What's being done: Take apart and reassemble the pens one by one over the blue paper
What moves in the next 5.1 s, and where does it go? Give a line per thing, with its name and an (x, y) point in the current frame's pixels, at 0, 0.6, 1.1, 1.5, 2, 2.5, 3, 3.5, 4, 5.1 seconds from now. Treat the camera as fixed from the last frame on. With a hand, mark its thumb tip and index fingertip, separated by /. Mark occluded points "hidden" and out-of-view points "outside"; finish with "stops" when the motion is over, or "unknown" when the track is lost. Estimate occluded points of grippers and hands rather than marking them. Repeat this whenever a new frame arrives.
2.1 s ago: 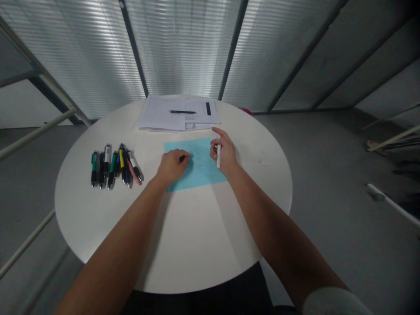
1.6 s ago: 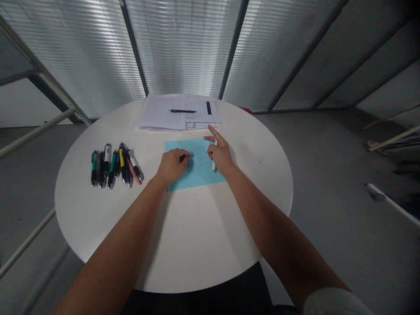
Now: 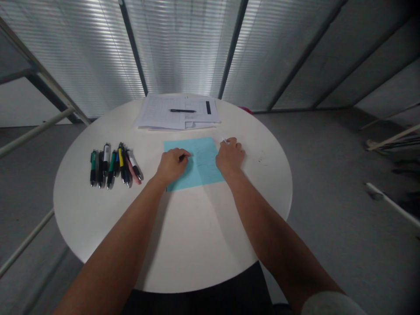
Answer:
white pen with black grip: (135, 165) (135, 165) (135, 165) (135, 165) (135, 165) (136, 162) (161, 158) (186, 153) (192, 146) (191, 142)
left hand: (186, 158)/(191, 157) (186, 158)/(191, 156) (182, 155)/(186, 153) (163, 153)/(157, 145) (163, 154)/(156, 152) (163, 153)/(157, 152) (157, 155)/(158, 149) (185, 154)/(190, 152) (176, 147)/(179, 149) (175, 142)/(173, 142)
right hand: (225, 147)/(219, 147) (209, 150)/(202, 147) (201, 153)/(194, 153) (201, 153)/(194, 154) (201, 153)/(194, 154) (201, 153)/(194, 154) (201, 153)/(194, 154) (197, 147)/(195, 154) (208, 134)/(206, 147) (210, 133)/(210, 146)

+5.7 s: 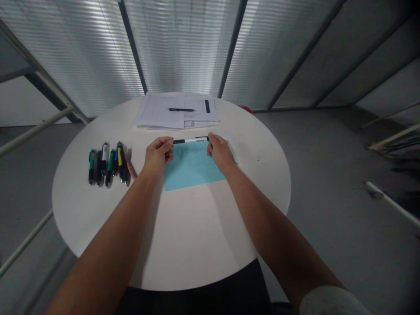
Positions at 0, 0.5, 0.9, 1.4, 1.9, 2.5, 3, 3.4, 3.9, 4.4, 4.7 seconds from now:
left hand: (175, 142)/(172, 140) (174, 141)/(171, 141) (174, 143)/(172, 140) (172, 139)/(170, 141) (173, 141)/(171, 140) (172, 141)/(171, 140) (173, 140)/(172, 141) (172, 135)/(169, 144) (168, 133)/(164, 146) (172, 137)/(170, 144) (172, 138)/(169, 143)
right hand: (209, 131)/(210, 146) (209, 135)/(207, 143) (208, 132)/(209, 145) (209, 134)/(206, 144) (208, 131)/(209, 146) (206, 137)/(206, 145) (205, 131)/(208, 147) (203, 134)/(206, 147) (200, 139)/(203, 144) (203, 139)/(206, 140) (202, 141)/(205, 139)

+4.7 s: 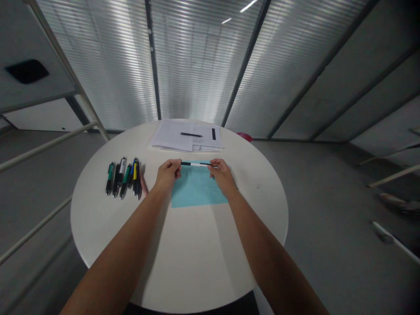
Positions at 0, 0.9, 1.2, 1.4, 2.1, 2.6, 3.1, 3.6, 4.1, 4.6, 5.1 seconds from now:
white pen with black grip: (194, 164) (197, 164) (197, 165) (197, 165) (196, 166) (197, 169) (202, 167) (207, 163) (206, 165) stops
silver pen tip cone: hidden hidden hidden hidden hidden hidden (181, 162) (191, 171) stops
left hand: (183, 160)/(180, 164) (185, 162)/(182, 165) (185, 162)/(183, 164) (185, 163)/(183, 164) (184, 163)/(183, 163) (185, 163)/(183, 163) (181, 162)/(181, 160) (191, 175)/(191, 174) (190, 173)/(192, 168) (189, 164)/(188, 169) (188, 163)/(188, 166)
right hand: (208, 164)/(211, 163) (211, 164)/(212, 163) (211, 164)/(213, 164) (213, 162)/(212, 164) (211, 164)/(212, 163) (203, 170)/(203, 170) (208, 166)/(208, 168) (213, 164)/(212, 165) (211, 165)/(210, 167) stops

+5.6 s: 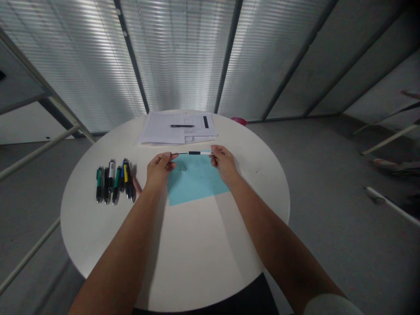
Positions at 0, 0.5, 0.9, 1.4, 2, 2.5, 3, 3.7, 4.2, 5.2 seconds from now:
white pen with black grip: (204, 153) (209, 151) (208, 156) (213, 156) (213, 156) (212, 159) (210, 152) (203, 156) stops
thin pen refill: (180, 153) (177, 152) (179, 154) (180, 154) (180, 154) (180, 154) (182, 154) (184, 155) (189, 159) (196, 159)
small pen spring: hidden hidden hidden hidden hidden hidden hidden hidden (172, 159) (186, 167)
left hand: (171, 153)/(170, 156) (168, 153)/(167, 156) (170, 154)/(169, 157) (171, 154)/(170, 157) (172, 154)/(170, 157) (172, 154)/(170, 157) (172, 154)/(171, 157) (175, 154)/(173, 157) (178, 157)/(177, 159) (188, 170)/(189, 166)
right hand: (212, 148)/(212, 148) (217, 143)/(218, 150) (215, 145)/(216, 154) (221, 143)/(221, 153) (223, 143)/(223, 154) (219, 145)/(219, 155) (218, 145)/(215, 150) (209, 161)/(205, 157) (196, 163)/(195, 162) (201, 160)/(200, 160)

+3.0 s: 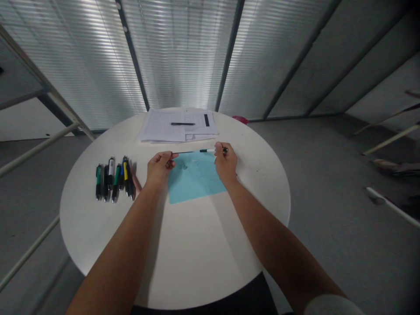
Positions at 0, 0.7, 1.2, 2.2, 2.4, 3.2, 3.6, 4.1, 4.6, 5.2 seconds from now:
white pen with black grip: (211, 151) (203, 154) (202, 156) (203, 156) (203, 156) (202, 156) (203, 157) (203, 157) (202, 157) (205, 151)
thin pen refill: (182, 152) (185, 153) (189, 158) (197, 157) stops
small pen spring: hidden hidden (172, 157) (186, 165) (186, 167) (188, 170) stops
left hand: (172, 152)/(171, 155) (175, 152)/(173, 155) (178, 155)/(177, 157) (188, 169)/(190, 164) (187, 169)/(190, 167) (169, 158)/(171, 153) (148, 157)/(155, 150) (150, 156)/(156, 151) stops
right hand: (218, 144)/(216, 149) (210, 160)/(205, 156) (197, 162)/(195, 160) (201, 159)/(200, 158) (202, 161)/(200, 159) (208, 156)/(205, 152) (221, 150)/(220, 147) (216, 152)/(213, 150) (210, 158)/(204, 153) (209, 155)/(204, 150)

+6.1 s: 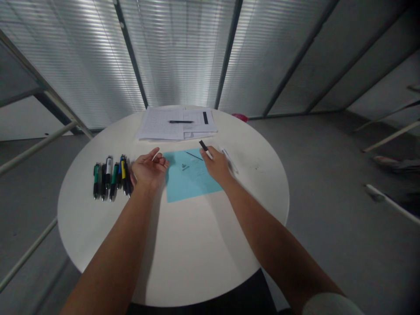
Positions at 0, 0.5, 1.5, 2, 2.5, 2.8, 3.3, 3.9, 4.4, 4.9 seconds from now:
white pen with black grip: (209, 153) (198, 167) (202, 161) (202, 161) (204, 159) (205, 157) (204, 156) (204, 156) (205, 157) (208, 154)
thin pen refill: (196, 157) (196, 157) (196, 157) (196, 157) (194, 156) (195, 155) (188, 152) (185, 154) (177, 153) (186, 160)
left hand: (151, 154)/(156, 149) (152, 154)/(156, 149) (152, 154)/(156, 149) (153, 155)/(156, 149) (153, 154)/(156, 149) (153, 154)/(157, 149) (165, 156)/(168, 151) (173, 151)/(174, 151) (171, 150)/(169, 151) (183, 162)/(185, 160)
right hand: (201, 150)/(199, 151) (193, 168)/(187, 165) (198, 162)/(197, 159) (198, 162)/(197, 160) (202, 160)/(199, 158) (203, 157)/(199, 155) (199, 154)/(193, 154) (197, 154)/(193, 154) (199, 158)/(198, 155) (201, 153)/(201, 153)

